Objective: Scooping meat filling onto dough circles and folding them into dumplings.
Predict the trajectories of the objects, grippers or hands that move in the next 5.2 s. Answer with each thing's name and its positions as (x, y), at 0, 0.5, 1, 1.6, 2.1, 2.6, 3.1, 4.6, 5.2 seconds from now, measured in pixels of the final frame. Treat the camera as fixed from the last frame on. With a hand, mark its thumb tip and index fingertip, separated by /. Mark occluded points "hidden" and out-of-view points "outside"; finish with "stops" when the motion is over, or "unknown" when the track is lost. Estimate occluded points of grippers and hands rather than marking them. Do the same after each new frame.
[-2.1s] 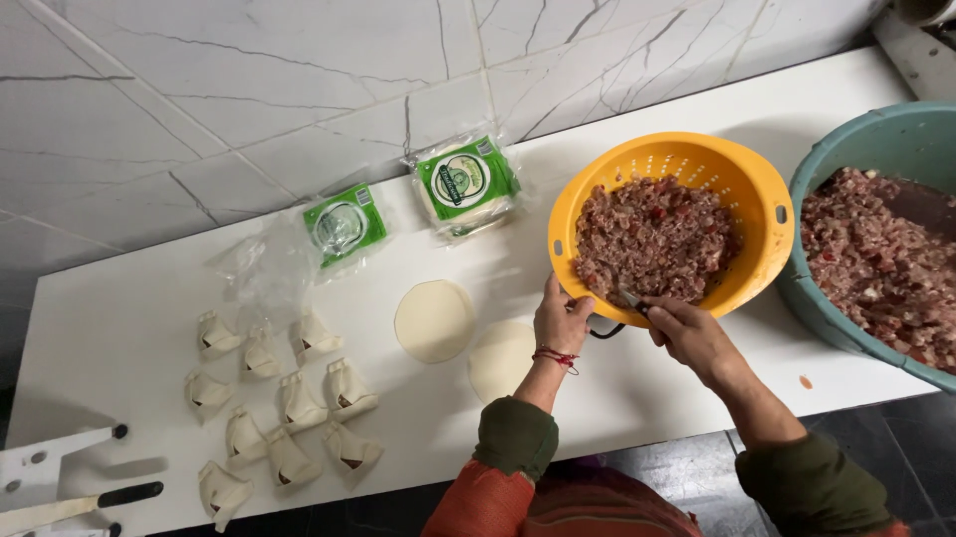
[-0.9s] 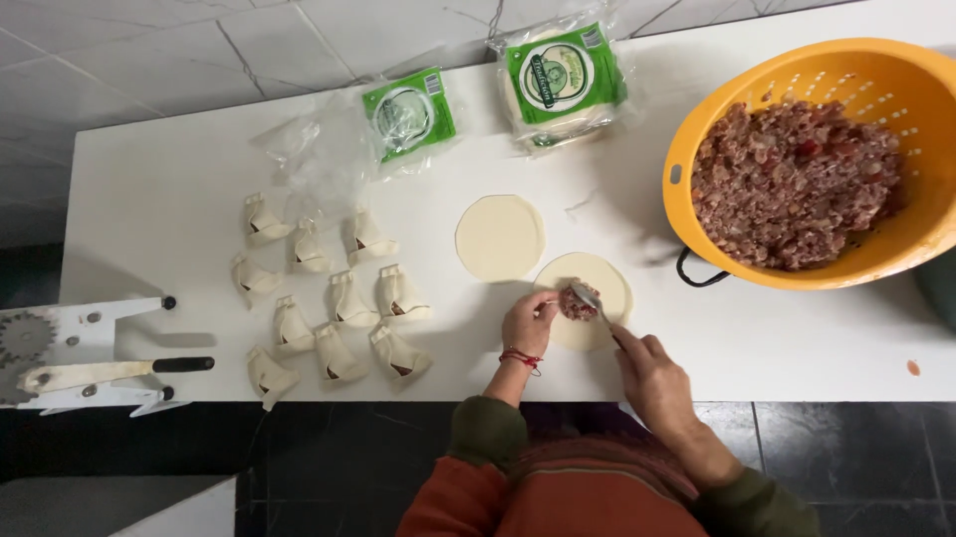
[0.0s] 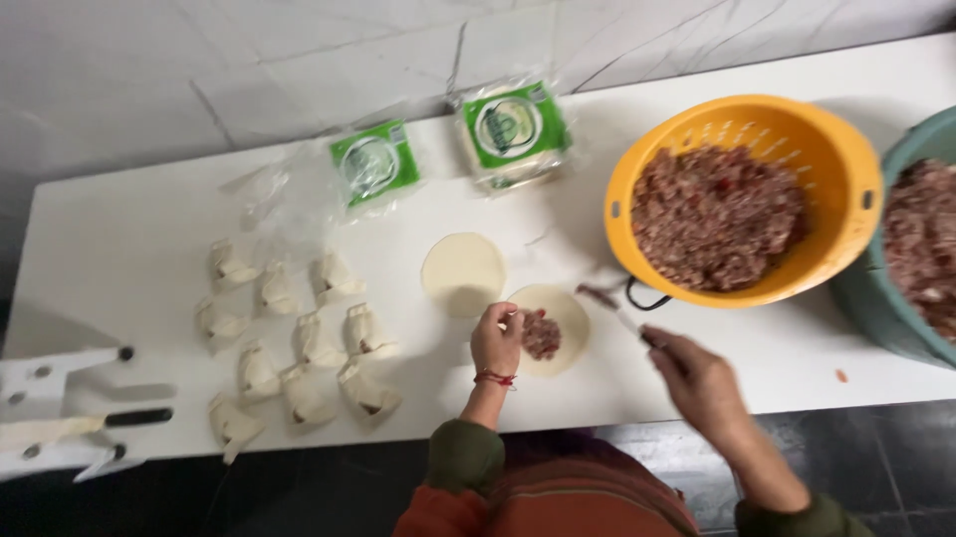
metal spoon with black handle: (624, 318) (708, 255) (733, 272) (741, 271) (708, 279) (742, 290) (728, 277) (564, 355) (565, 334)
left hand: (521, 314)/(516, 310) (652, 266)/(612, 223) (650, 270)/(610, 225) (650, 269)/(614, 225) (657, 269)/(613, 226) (659, 262)/(619, 225) (666, 265)/(623, 221) (521, 319)/(515, 312) (524, 333)/(516, 320)
right hand: (651, 356)/(648, 331) (735, 283)/(727, 255) (755, 291)/(732, 259) (776, 293)/(751, 262) (733, 289)/(713, 290) (758, 311)/(756, 289) (749, 283)/(742, 305) (593, 393)/(581, 365) (581, 352)/(575, 332)

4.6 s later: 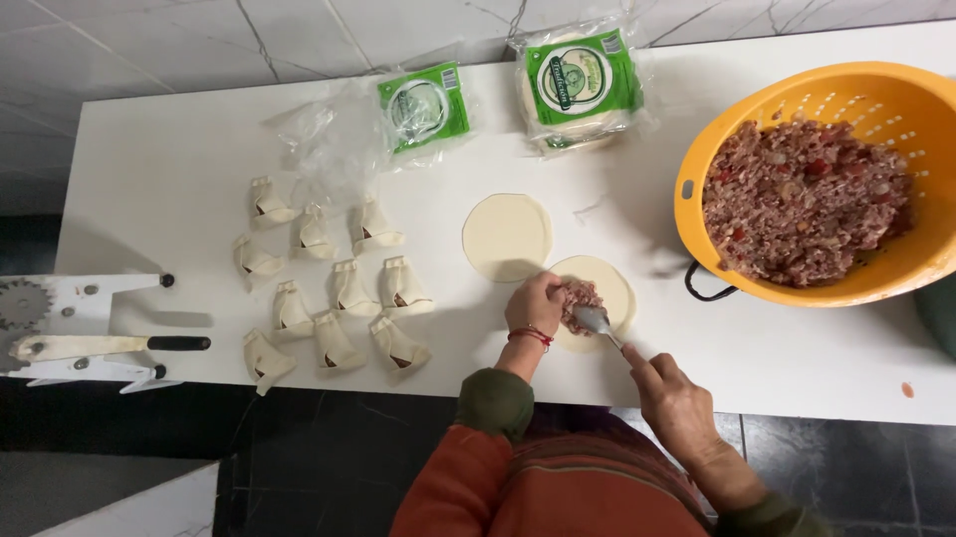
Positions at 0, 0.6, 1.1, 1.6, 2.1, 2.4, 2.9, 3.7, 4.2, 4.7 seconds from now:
metal spoon with black handle: (609, 334) (615, 313) (646, 323) (842, 272) (822, 281) (820, 285) (813, 282) (632, 344) (625, 339) (800, 265)
left hand: (563, 290)/(556, 282) (564, 306)/(556, 290) (592, 337)/(565, 291) (722, 303)/(668, 236) (751, 250)/(690, 213) (777, 265)/(719, 216) (722, 238)/(681, 224) (575, 315)/(556, 303) (563, 319)/(559, 303) (571, 323)/(558, 304)
right hand: (637, 377)/(627, 347) (631, 334)/(626, 312) (672, 349)/(668, 327) (842, 284)/(848, 262) (835, 312)/(833, 282) (841, 306)/(834, 289) (843, 300)/(816, 302) (638, 361)/(636, 339) (639, 359)/(638, 339) (832, 294)/(839, 283)

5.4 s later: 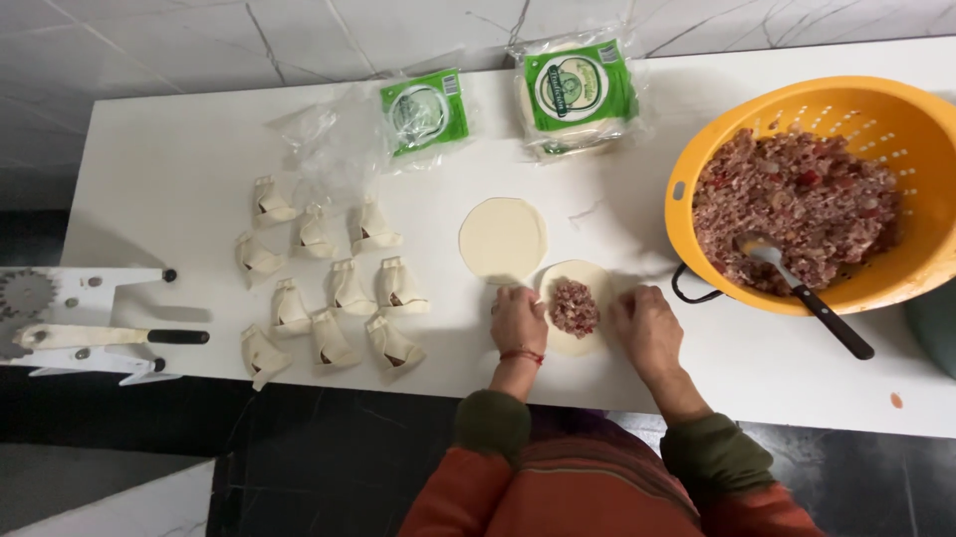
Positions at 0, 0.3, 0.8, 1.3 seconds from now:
left hand: (542, 302)/(534, 294) (546, 308)/(537, 303) (573, 303)/(557, 300) (575, 316)/(577, 298)
right hand: (613, 306)/(628, 301) (608, 306)/(624, 300) (570, 327)/(576, 313) (570, 272)/(589, 272)

